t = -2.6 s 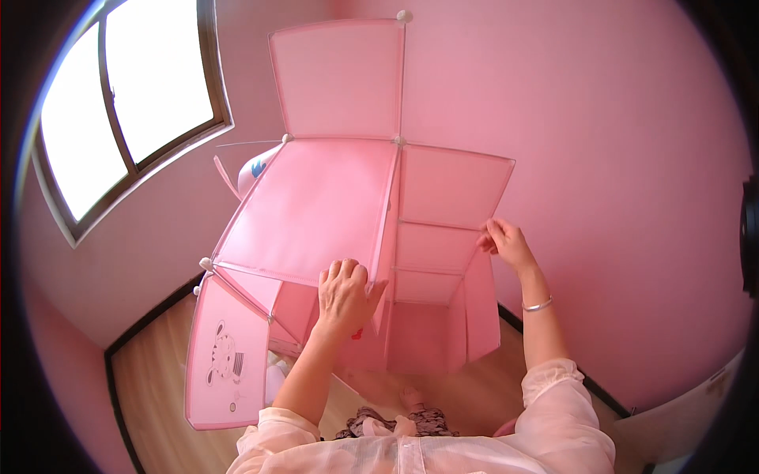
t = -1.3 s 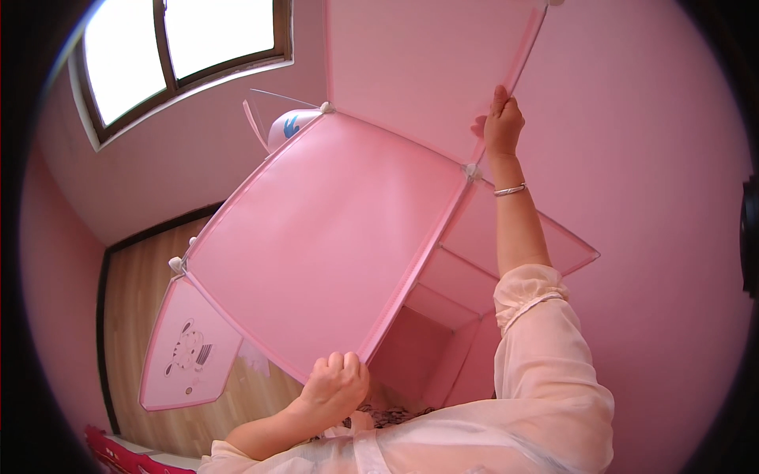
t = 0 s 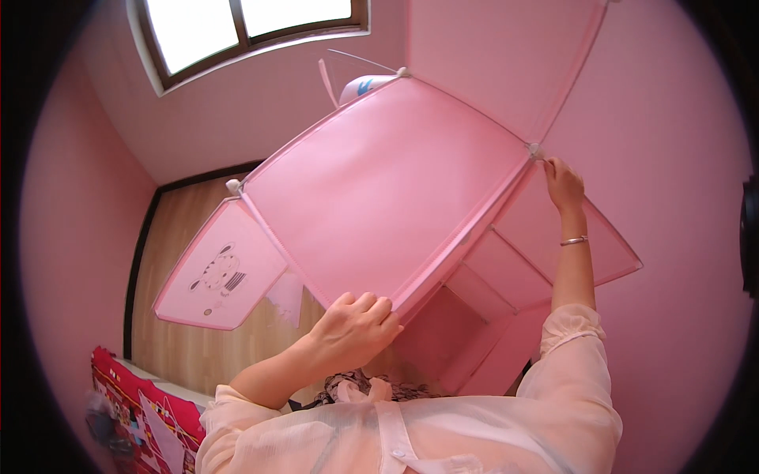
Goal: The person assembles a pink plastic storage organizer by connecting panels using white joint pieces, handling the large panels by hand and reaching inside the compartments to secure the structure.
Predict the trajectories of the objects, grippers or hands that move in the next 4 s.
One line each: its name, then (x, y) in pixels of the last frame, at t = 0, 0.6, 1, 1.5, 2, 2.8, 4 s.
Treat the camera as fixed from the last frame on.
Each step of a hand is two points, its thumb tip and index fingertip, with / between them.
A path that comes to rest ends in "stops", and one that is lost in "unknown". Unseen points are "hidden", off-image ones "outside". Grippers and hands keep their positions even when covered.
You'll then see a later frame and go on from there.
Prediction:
pink plastic cube organizer: (403, 231) (405, 226) (420, 230) (426, 226) (427, 223) (427, 231) (423, 244)
pink door panel with cartoon animal: (219, 270) (220, 277) (198, 271) (207, 257) (229, 248) (234, 254) (281, 208)
left hand: (382, 325)/(373, 324) (222, 233)/(213, 223) (247, 200)/(239, 189) (261, 195)/(255, 192) (251, 189)/(245, 189) (249, 188)/(244, 186) (244, 117)/(252, 120)
right hand: (547, 164)/(552, 165) (367, 233)/(382, 219) (291, 221)/(293, 215) (308, 232)/(307, 236) (342, 227)/(336, 237) (353, 242)/(346, 254) (386, 255)/(401, 248)

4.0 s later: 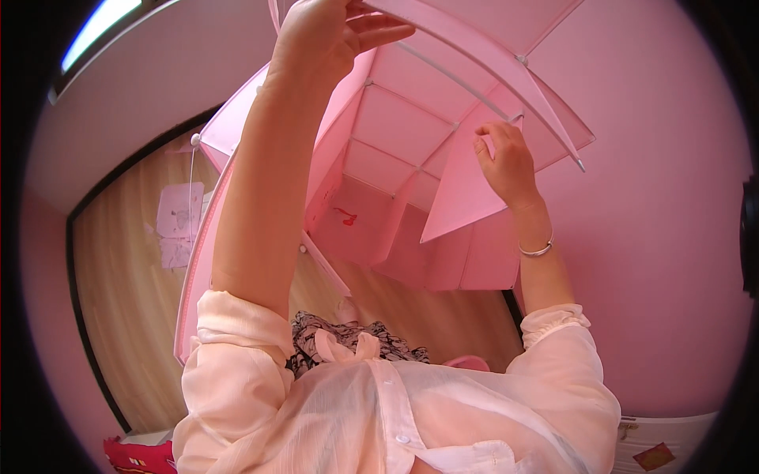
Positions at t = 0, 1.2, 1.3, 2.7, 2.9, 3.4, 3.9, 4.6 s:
pink plastic cube organizer: (397, 154) (360, 142) (359, 135) (362, 128) (362, 128) (362, 128) (362, 128) (364, 99)
white hanging rod: (457, 81) (426, 307) (422, 312) (438, 336) (444, 332) (443, 345) (443, 345) hidden
pink door panel with cartoon animal: (199, 273) (199, 273) (199, 273) (199, 273) (199, 273) (199, 273) (260, 123) (285, 95)
left hand: outside (246, 85)/(262, 83) (250, 89)/(265, 87) (417, 322)/(417, 319) (407, 322)/(408, 318) (382, 290)/(382, 285) (236, 141)/(221, 135) (290, 120)/(285, 122)
right hand: (473, 140)/(483, 131) (457, 341)/(466, 334) (450, 347)/(459, 341) (424, 349)/(427, 346) (435, 347)/(437, 345) (411, 331)/(410, 331) (359, 246)/(358, 246) (312, 93)/(322, 90)

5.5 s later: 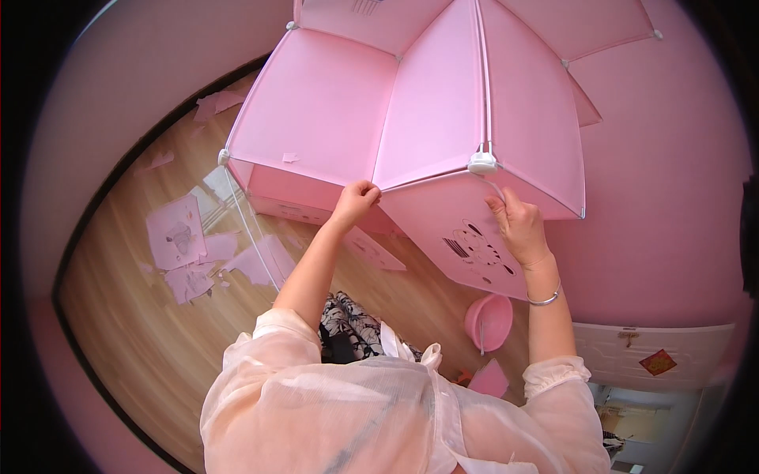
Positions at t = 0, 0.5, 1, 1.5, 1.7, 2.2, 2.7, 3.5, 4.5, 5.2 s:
pink plastic cube organizer: (421, 136) (409, 141) (408, 147) (409, 146) (410, 142) (408, 140) (395, 133) (387, 125) stops
pink door panel with cartoon animal: (463, 237) (459, 248) (483, 252) (483, 257) (480, 262) (470, 259) (456, 256) (468, 262) stops
bare wire door frame: (251, 225) (251, 225) (251, 225) (251, 225) (251, 225) (251, 225) (225, 233) (199, 224) (236, 236) (268, 253)
left hand: (380, 193)/(382, 195) (361, 190)/(381, 193) (369, 191)/(387, 188) (388, 186)/(392, 193) (388, 185)/(393, 191) (302, 217)/(295, 212) (221, 242)/(225, 253) (198, 244)/(198, 252) (259, 272)/(265, 285) (316, 303)/(325, 301)
right hand: (489, 199)/(506, 208) (496, 226)/(507, 224) (516, 228)/(522, 218) (519, 221)/(523, 214) (517, 228)/(520, 221) (505, 240)/(511, 240) (505, 234)/(512, 232) (273, 214)/(281, 220) (240, 210)/(237, 222) (277, 263)/(288, 282)

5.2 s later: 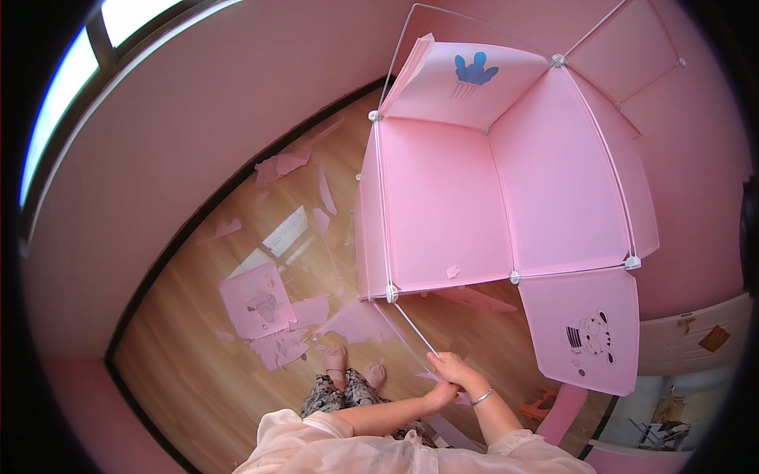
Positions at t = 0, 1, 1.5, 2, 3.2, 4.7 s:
bare wire door frame: (413, 344) (430, 351) (410, 333) hidden hidden hidden
left hand: (464, 381)/(468, 377) (318, 337)/(315, 336) (256, 265)/(254, 266) (327, 127)/(329, 129) (386, 113)/(395, 119) (618, 83)/(622, 88)
right hand: (428, 354)/(434, 367) (462, 363)/(468, 365) (426, 271)/(431, 275) (411, 108)/(425, 108) (383, 91)/(407, 107) (554, 43)/(563, 64)

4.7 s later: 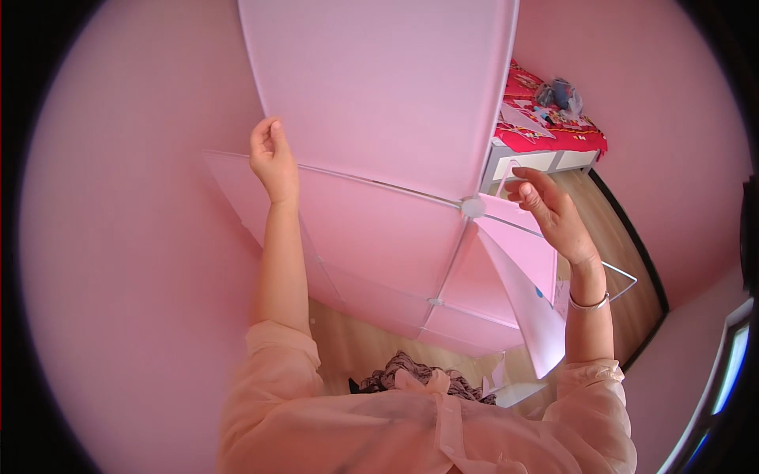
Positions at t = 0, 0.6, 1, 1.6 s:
pink plastic cube organizer: (391, 225) (365, 205) (360, 197) (369, 179)
left hand: (283, 124)/(284, 118) (282, 133)/(287, 146) (274, 128)/(284, 138) (289, 139)/(291, 149)
right hand: (525, 186)/(516, 175) (493, 148)/(483, 169) (491, 147)/(482, 169) outside

